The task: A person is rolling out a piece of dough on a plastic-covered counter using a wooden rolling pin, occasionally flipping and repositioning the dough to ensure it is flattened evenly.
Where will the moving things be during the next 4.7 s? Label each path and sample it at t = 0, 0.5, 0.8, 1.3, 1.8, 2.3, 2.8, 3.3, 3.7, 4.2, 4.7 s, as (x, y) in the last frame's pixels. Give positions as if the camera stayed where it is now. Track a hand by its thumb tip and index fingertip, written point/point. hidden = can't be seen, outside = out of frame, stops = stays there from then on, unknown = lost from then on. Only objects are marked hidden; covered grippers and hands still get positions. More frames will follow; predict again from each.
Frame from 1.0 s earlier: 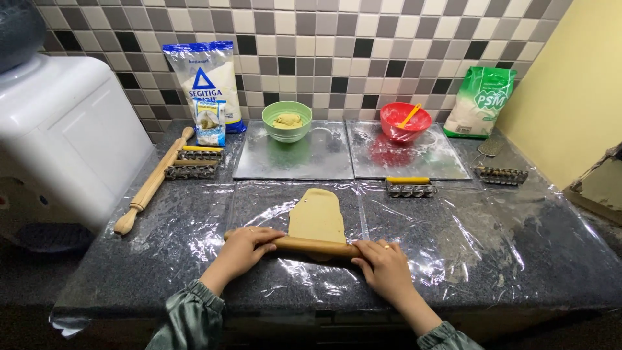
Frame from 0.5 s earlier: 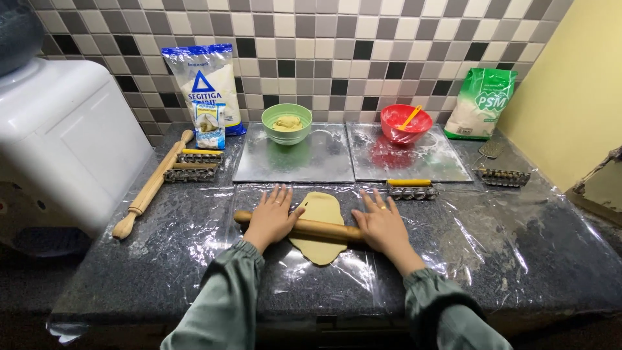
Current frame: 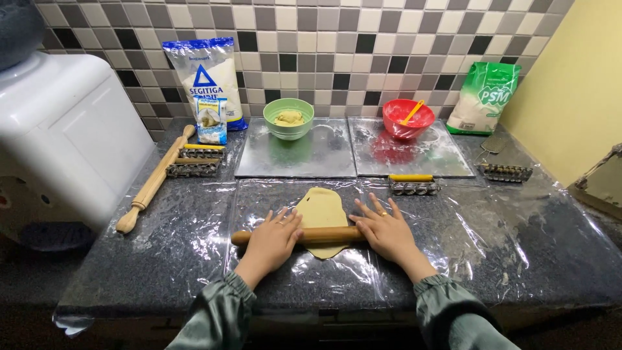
dark wooden rolling pin: (320, 236) (325, 245) (323, 222) (329, 253) (329, 225) (321, 238) (314, 240) (316, 239) (344, 234) (442, 227) (440, 228)
left hand: (301, 230)/(303, 218) (314, 251)/(311, 220) (306, 191)/(294, 172) (309, 259)/(302, 231) (321, 190)/(306, 171) (293, 206)/(297, 183) (292, 196)/(292, 176) (297, 198)/(296, 182) (296, 183)/(295, 170) (316, 192)/(314, 188) (318, 188)/(315, 180)
right hand: (357, 224)/(350, 219) (366, 235)/(356, 216) (353, 192)/(358, 180) (364, 261)/(365, 245) (355, 201)/(359, 192) (332, 237)/(331, 228) (321, 236)/(321, 218) (322, 230)/(322, 215) (336, 242)/(351, 236) (449, 239)/(454, 231) (314, 176)/(317, 169)

